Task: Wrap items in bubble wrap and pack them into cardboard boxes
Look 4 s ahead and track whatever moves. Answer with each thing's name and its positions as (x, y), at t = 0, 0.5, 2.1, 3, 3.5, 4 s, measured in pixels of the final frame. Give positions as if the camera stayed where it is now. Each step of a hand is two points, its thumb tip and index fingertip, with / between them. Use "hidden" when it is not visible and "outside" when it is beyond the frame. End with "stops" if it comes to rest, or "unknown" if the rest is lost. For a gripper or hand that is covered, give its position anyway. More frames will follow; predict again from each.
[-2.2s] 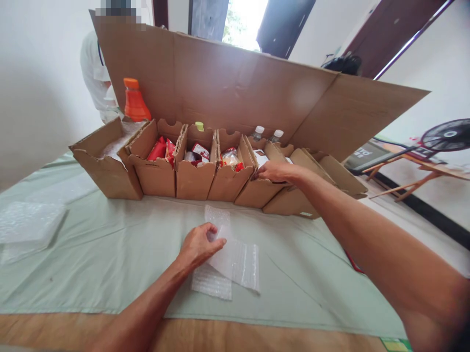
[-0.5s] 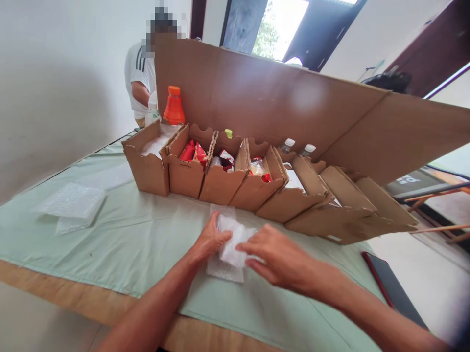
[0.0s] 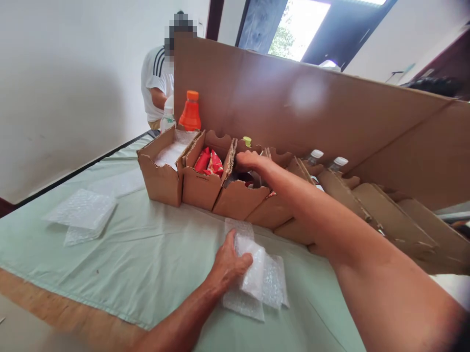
left hand: (251, 259)/(235, 230) (246, 237)/(239, 231) (256, 247)/(248, 242) (258, 259)/(250, 239) (257, 256)/(247, 234) (253, 254)/(246, 242)

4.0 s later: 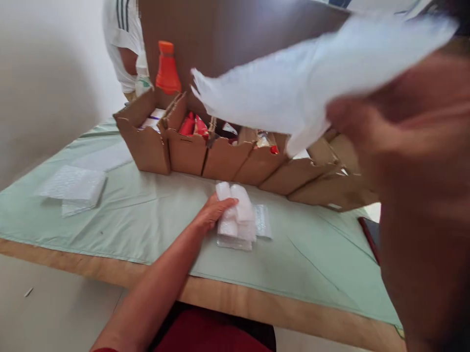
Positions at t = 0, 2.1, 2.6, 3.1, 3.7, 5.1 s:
stack of bubble wrap pieces: (236, 217) hidden hidden (79, 160) (105, 157) hidden

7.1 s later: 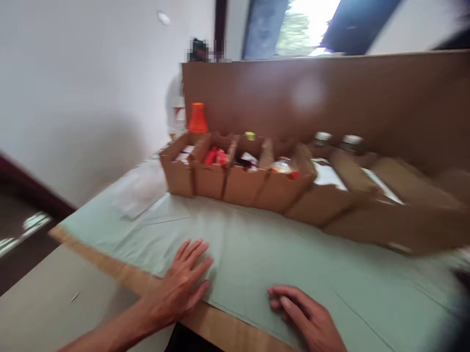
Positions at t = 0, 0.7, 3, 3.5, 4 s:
cardboard box with red snack packets: (426, 210) (426, 210) (418, 324) (421, 323) (429, 308)
left hand: (199, 278)/(212, 264) (264, 309)/(282, 288) (318, 227)/(313, 223) (331, 244)/(325, 239) (361, 315)/(348, 279)
right hand: (275, 291)/(265, 291) outside outside outside outside/(467, 321)

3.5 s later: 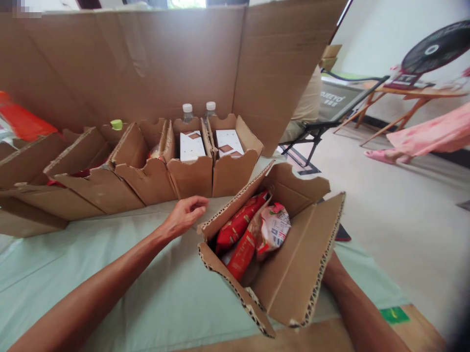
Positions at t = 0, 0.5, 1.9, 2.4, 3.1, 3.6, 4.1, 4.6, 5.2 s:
large bubble wrap sheet: hidden hidden hidden hidden outside (64, 296) (57, 313) (111, 278) (131, 269)
cardboard box with red snack packets: (270, 246) (269, 234) (233, 199) stops
left hand: (208, 212)/(210, 207) (223, 271)/(221, 239) (182, 318)/(184, 268) unknown

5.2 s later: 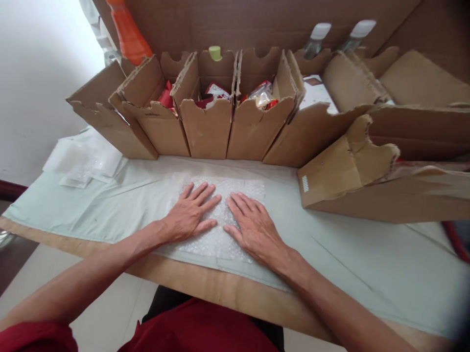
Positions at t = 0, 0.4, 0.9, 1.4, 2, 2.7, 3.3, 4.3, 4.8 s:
large bubble wrap sheet: (218, 215) (207, 219) (205, 221) (217, 225) (225, 223) (227, 210) (221, 217) (242, 230) (232, 221)
left hand: (216, 222)/(221, 200) (182, 218)/(180, 193) (145, 245)/(148, 220) (187, 261)/(199, 232) (166, 261)/(188, 202) (184, 203)/(179, 184) (179, 215)/(170, 219) (216, 197)/(229, 182) (217, 258)/(230, 248)
right hand: (226, 223)/(221, 199) (232, 228)/(226, 204) (234, 232)/(229, 209) (274, 275)/(248, 259) (283, 223)/(273, 226) (276, 217)/(278, 194) (261, 221)/(257, 222) (255, 268)/(259, 236) (268, 280)/(269, 247)

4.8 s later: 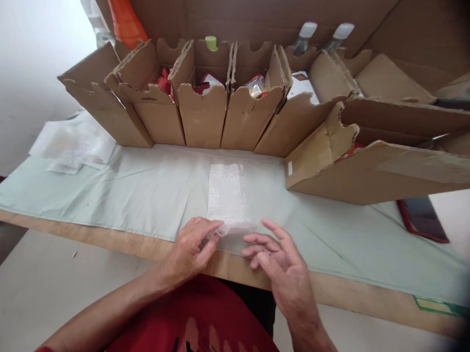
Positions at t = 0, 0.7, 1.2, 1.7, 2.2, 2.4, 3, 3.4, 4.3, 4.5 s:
large bubble wrap sheet: (228, 200) (227, 199) (226, 198) (234, 205) (236, 213) (237, 207) (238, 217) (259, 245) outside outside
cardboard box with red snack packets: (375, 156) (375, 156) (375, 156) (375, 156) (375, 156) (375, 156) (375, 156) (375, 156) (381, 183) (378, 182)
left hand: (213, 233)/(226, 224) (209, 214)/(211, 196) (214, 234)/(222, 224) (218, 216)/(224, 205) (217, 221)/(224, 216) (220, 209)/(223, 201) (242, 226)/(238, 207) (257, 247)/(264, 234) (369, 182)/(382, 187) (362, 179)/(379, 184)
right hand: (259, 248)/(261, 222) (247, 219)/(253, 199) (237, 226)/(225, 228) (247, 230)/(242, 223) (246, 221)/(234, 217) (241, 223)/(234, 215) (249, 233)/(243, 226) (271, 255)/(266, 240) outside outside

